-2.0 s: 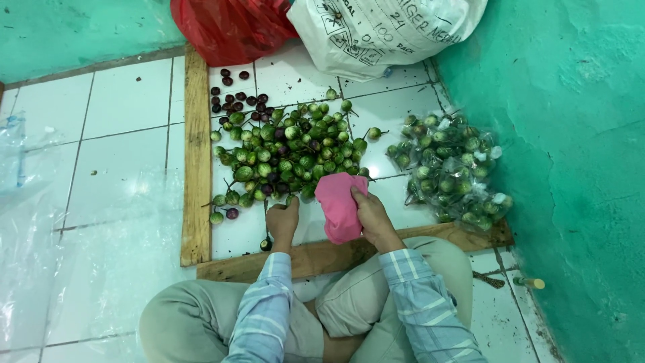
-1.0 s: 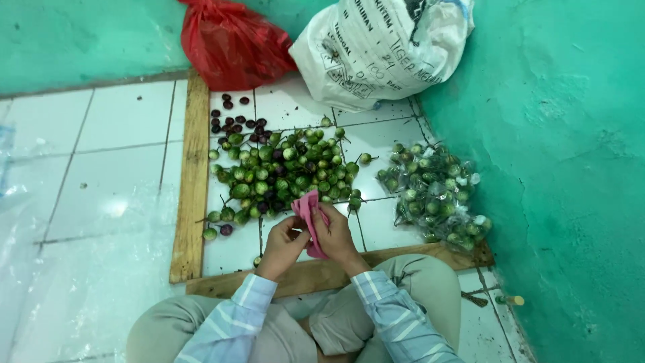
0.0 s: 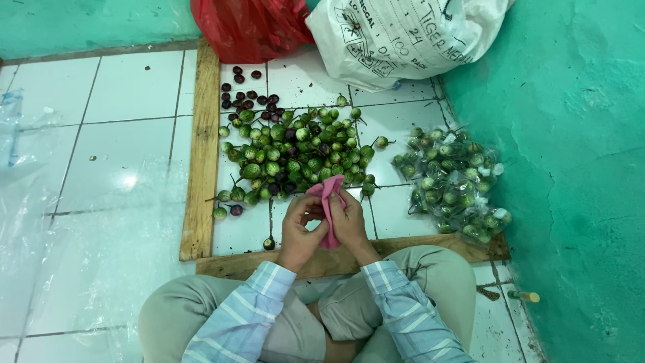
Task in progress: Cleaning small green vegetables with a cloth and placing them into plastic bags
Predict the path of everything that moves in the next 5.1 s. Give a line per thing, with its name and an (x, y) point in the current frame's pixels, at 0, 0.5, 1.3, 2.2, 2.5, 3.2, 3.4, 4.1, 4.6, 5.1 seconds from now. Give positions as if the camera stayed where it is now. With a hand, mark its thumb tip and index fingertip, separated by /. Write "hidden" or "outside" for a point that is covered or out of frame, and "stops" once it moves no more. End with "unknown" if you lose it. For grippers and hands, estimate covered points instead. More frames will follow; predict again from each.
left hand: (331, 216)/(324, 197) (318, 204)/(319, 205) (316, 205)/(320, 210) (318, 206)/(324, 214) (312, 203)/(319, 210) (317, 206)/(321, 208) (319, 209)/(325, 205) (318, 208)/(320, 202) (320, 208)/(323, 204) (325, 208)/(325, 198)
right hand: (330, 193)/(320, 196) (325, 198)/(324, 193) (323, 197)/(322, 190) (341, 195)/(335, 195) (328, 198)/(324, 194) (346, 193)/(334, 196) (330, 198)/(323, 201) (343, 193)/(333, 193) (341, 197)/(334, 203) (340, 195)/(333, 206)

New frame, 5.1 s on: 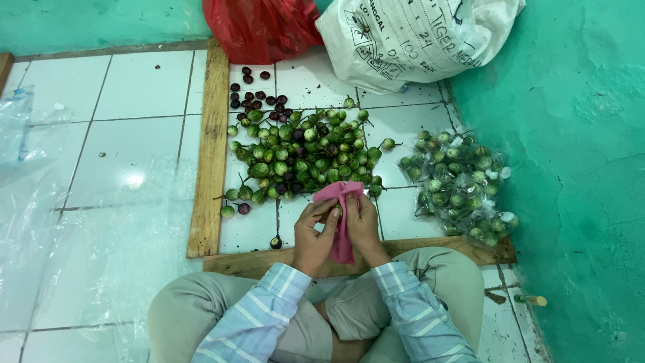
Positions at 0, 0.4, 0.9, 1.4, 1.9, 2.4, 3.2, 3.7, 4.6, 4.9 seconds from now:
left hand: (336, 208)/(336, 197) (334, 213)/(332, 196) (333, 208)/(331, 206) (332, 215)/(330, 198) (337, 222)/(334, 207) (336, 224)/(336, 208) (333, 214)/(327, 197) (335, 221)/(328, 202) (340, 218)/(332, 204) (338, 216)/(330, 204)
right hand: (350, 195)/(342, 206) (340, 195)/(335, 195) (345, 197)/(341, 190) (341, 200)/(337, 191) (340, 205)/(335, 202) (337, 204)/(333, 204) (361, 191)/(347, 195) (330, 212)/(330, 190) (347, 199)/(336, 197) (353, 197)/(338, 191)

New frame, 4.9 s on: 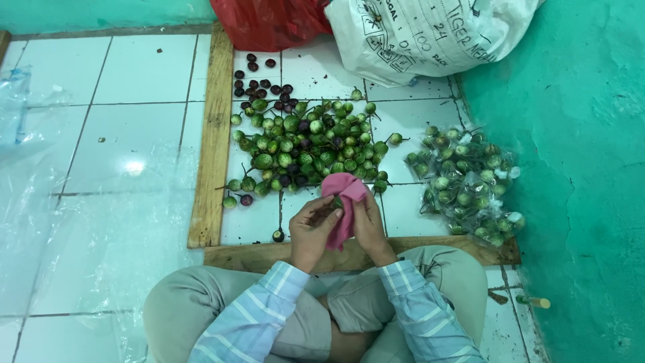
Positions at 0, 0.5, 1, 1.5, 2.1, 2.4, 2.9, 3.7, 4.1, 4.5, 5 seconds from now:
small round green eggplant: (338, 203) (340, 204) (341, 206) (341, 206) (341, 206) hidden hidden (326, 218) (330, 230) (328, 233) (331, 228)
left hand: (341, 211)/(333, 198) (340, 210)/(336, 197) (344, 216)/(336, 196) (345, 218)/(337, 200) (346, 215)/(335, 198) (343, 219)/(339, 201) (329, 204)/(327, 203) (330, 222)/(326, 209) (336, 248)/(332, 226) (345, 239)/(327, 224) (344, 222)/(334, 212)
right hand: (357, 191)/(341, 185) (357, 192)/(344, 193) (353, 189)/(345, 185) (350, 193)/(341, 192) (356, 191)/(348, 186) (335, 200)/(330, 198) (332, 200)/(331, 183) (405, 167)/(405, 169) (412, 167)/(409, 168) (426, 168)/(420, 168) (428, 170)/(426, 171)

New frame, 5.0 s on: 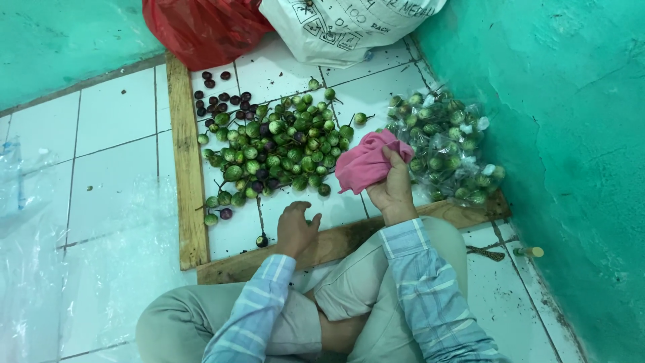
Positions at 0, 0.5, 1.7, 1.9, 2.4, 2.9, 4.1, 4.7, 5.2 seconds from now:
small round green eggplant: (324, 189) (326, 186) (286, 203) (293, 204) (293, 206) hidden (296, 208) (293, 210) (291, 211)
left hand: (319, 214)/(309, 206) (330, 190)/(321, 189) (283, 209)/(286, 211) (287, 211)/(289, 211) (288, 209)/(294, 215) (285, 207)/(291, 215) (288, 204)/(295, 209) (294, 210)/(291, 197) (297, 218)/(291, 200)
right hand: (383, 144)/(383, 145) (383, 140)/(381, 139) (287, 183)/(302, 185) (309, 202)/(306, 200) (290, 196)/(303, 216) (296, 204)/(292, 204) (307, 202)/(307, 215) (299, 207)/(296, 212) (288, 197)/(289, 192)

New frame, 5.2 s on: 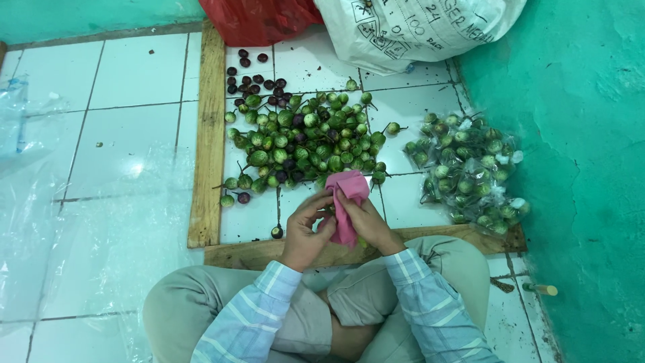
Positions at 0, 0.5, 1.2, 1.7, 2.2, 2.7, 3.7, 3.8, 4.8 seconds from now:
small round green eggplant: (332, 207) (332, 200) hidden hidden hidden (329, 197) (314, 200) (312, 201) (307, 222)
left hand: (337, 215)/(334, 195) (334, 211)/(331, 191) (337, 214)/(333, 194) (336, 208)/(334, 191) (334, 210)/(331, 190) (326, 205)/(322, 191) (318, 204)/(314, 195) (317, 207)/(311, 197) (310, 219)/(304, 216)
right hand: (332, 192)/(327, 187) (337, 186)/(333, 188) (335, 193)/(332, 196) (338, 185)/(336, 186) (336, 185)/(329, 191) (345, 188)/(337, 195) (344, 191)/(348, 188) (347, 188)/(352, 183) (355, 189)/(358, 185)

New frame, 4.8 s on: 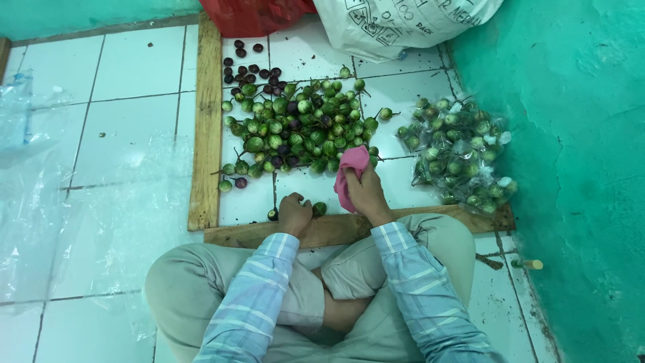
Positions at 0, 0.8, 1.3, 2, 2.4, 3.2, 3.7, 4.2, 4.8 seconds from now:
small round green eggplant: (333, 165) (333, 165) (333, 165) (332, 162) (334, 161) (326, 176) (311, 178) (319, 184) (318, 178)
small dark eggplant with a pale patch: (273, 215) (258, 212) (249, 205) (261, 210) stops
left hand: (306, 202)/(301, 200) (272, 214)/(266, 215) (263, 205)/(254, 203) (336, 177)/(334, 163) (338, 176)/(332, 161) (327, 179)/(331, 173) (304, 178)/(309, 166) (316, 183)/(319, 180) (309, 184)/(315, 185)
right hand: (346, 168)/(350, 166) (357, 165)/(358, 163) (361, 162)/(361, 162) (380, 151)/(377, 148) (377, 148)/(372, 149) (341, 177)/(338, 181) (340, 159)/(326, 165) (327, 185)/(326, 191) (307, 188)/(313, 176)

